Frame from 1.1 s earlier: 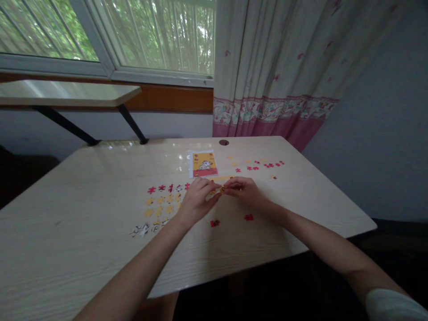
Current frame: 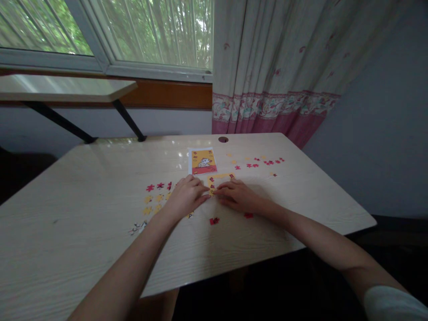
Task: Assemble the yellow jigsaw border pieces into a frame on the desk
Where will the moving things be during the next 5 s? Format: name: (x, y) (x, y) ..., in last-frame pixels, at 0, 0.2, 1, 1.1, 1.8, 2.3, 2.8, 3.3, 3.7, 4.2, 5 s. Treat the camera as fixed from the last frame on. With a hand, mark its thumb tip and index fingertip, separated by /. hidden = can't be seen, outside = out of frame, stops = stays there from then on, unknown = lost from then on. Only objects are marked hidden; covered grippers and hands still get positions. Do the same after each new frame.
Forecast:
right hand: (221, 202)/(213, 195) (221, 202)/(214, 194) (221, 202)/(214, 194) (221, 202)/(214, 194) (237, 183)/(232, 176) (237, 183)/(231, 177) (237, 183)/(231, 177) (236, 183)/(231, 177) (240, 179)/(236, 173) (252, 158)/(250, 159) (243, 162)/(244, 162)

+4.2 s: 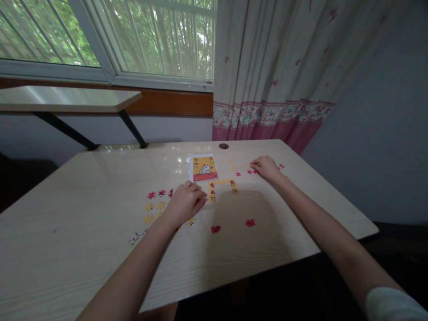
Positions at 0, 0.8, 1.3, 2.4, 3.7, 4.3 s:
yellow jigsaw edge piece: (251, 165) (243, 167) (218, 192) (215, 199) (213, 204) (213, 203)
left hand: (206, 198)/(206, 199) (206, 198)/(208, 196) (215, 198)/(215, 192) (205, 196)/(208, 191) (209, 201)/(210, 200) (208, 201)/(208, 201)
right hand: (252, 165)/(250, 165) (243, 168)/(245, 168) (220, 192)/(221, 192) (218, 200)/(219, 198) (216, 205)/(217, 205) (223, 200)/(222, 200)

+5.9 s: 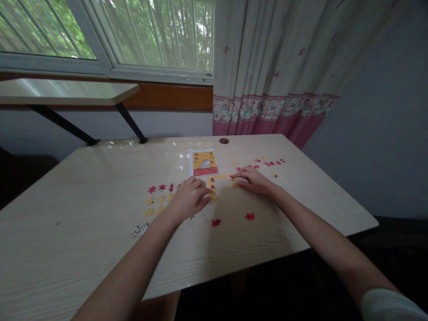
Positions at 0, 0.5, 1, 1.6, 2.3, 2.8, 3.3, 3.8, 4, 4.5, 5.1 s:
yellow jigsaw edge piece: (264, 160) (264, 160) (264, 160) (264, 160) (264, 159) (264, 159) (264, 158) (257, 158) (241, 180) (236, 189) (236, 190)
right hand: (237, 182)/(232, 177) (237, 183)/(231, 178) (237, 183)/(232, 178) (236, 183)/(231, 178) (264, 157)/(268, 159) (264, 159)/(267, 161) (264, 160)/(265, 161) (257, 157)/(257, 156) (242, 179)/(243, 177) (237, 189)/(235, 188) (237, 192)/(237, 190)

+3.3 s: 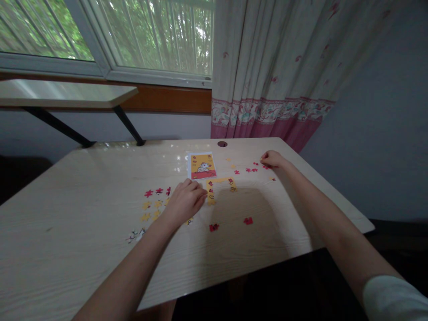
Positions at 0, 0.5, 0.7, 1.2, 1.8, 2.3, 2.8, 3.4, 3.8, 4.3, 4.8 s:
yellow jigsaw edge piece: (262, 161) (255, 161) (239, 183) (234, 192) stops
left hand: (205, 195)/(206, 195) (205, 196)/(206, 196) (206, 196)/(206, 196) (207, 196)/(206, 197) (207, 197)/(207, 197) (207, 197)/(207, 198) (206, 196)/(207, 195) (209, 200)/(209, 191) stops
right hand: (263, 163)/(264, 165) (256, 161)/(255, 160) (240, 183)/(241, 181) (235, 193)/(233, 191) (235, 195)/(235, 194) (237, 195)/(236, 195) (240, 186)/(238, 186) (237, 196)/(232, 184) (240, 186)/(234, 181) (238, 192)/(232, 183) (238, 192)/(232, 182)

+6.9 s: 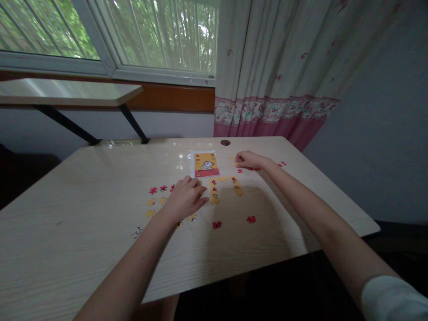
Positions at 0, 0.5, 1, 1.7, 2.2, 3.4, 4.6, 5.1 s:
plain yellow jigsaw piece: (237, 164) (239, 170) (246, 183) (237, 185) (228, 195) (226, 189) (227, 190) (244, 183)
left hand: (208, 198)/(206, 192) (208, 198)/(205, 194) (208, 198)/(206, 192) (212, 194)/(215, 192) (226, 198)/(226, 200) (221, 192)/(222, 188) (222, 192)/(223, 187) (204, 191)/(205, 187)
right hand: (238, 166)/(237, 164) (241, 170)/(237, 166) (245, 183)/(247, 181) (238, 188)/(235, 180) (232, 195)/(228, 195) (228, 191)/(228, 187) (230, 192)/(230, 188) (245, 184)/(245, 180)

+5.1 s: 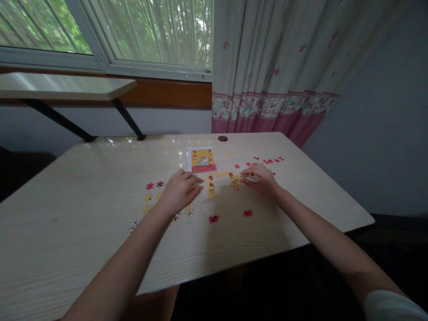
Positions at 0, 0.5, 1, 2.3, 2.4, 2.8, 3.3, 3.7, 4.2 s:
plain yellow jigsaw piece: (240, 177) (240, 178) (241, 178) (242, 185) hidden hidden hidden hidden (245, 185)
left hand: (201, 187)/(202, 182) (203, 189)/(204, 185) (203, 189)/(205, 185) (204, 188)/(207, 185) (206, 189)/(209, 186) (209, 192)/(215, 187) (208, 191)/(212, 190) stops
right hand: (241, 179)/(241, 176) (243, 179)/(243, 175) (244, 180)/(243, 176) (244, 186)/(243, 186) (241, 191)/(238, 187) (238, 194)/(236, 187) (238, 191)/(235, 187) (237, 187)/(237, 189) (250, 169)/(249, 171)

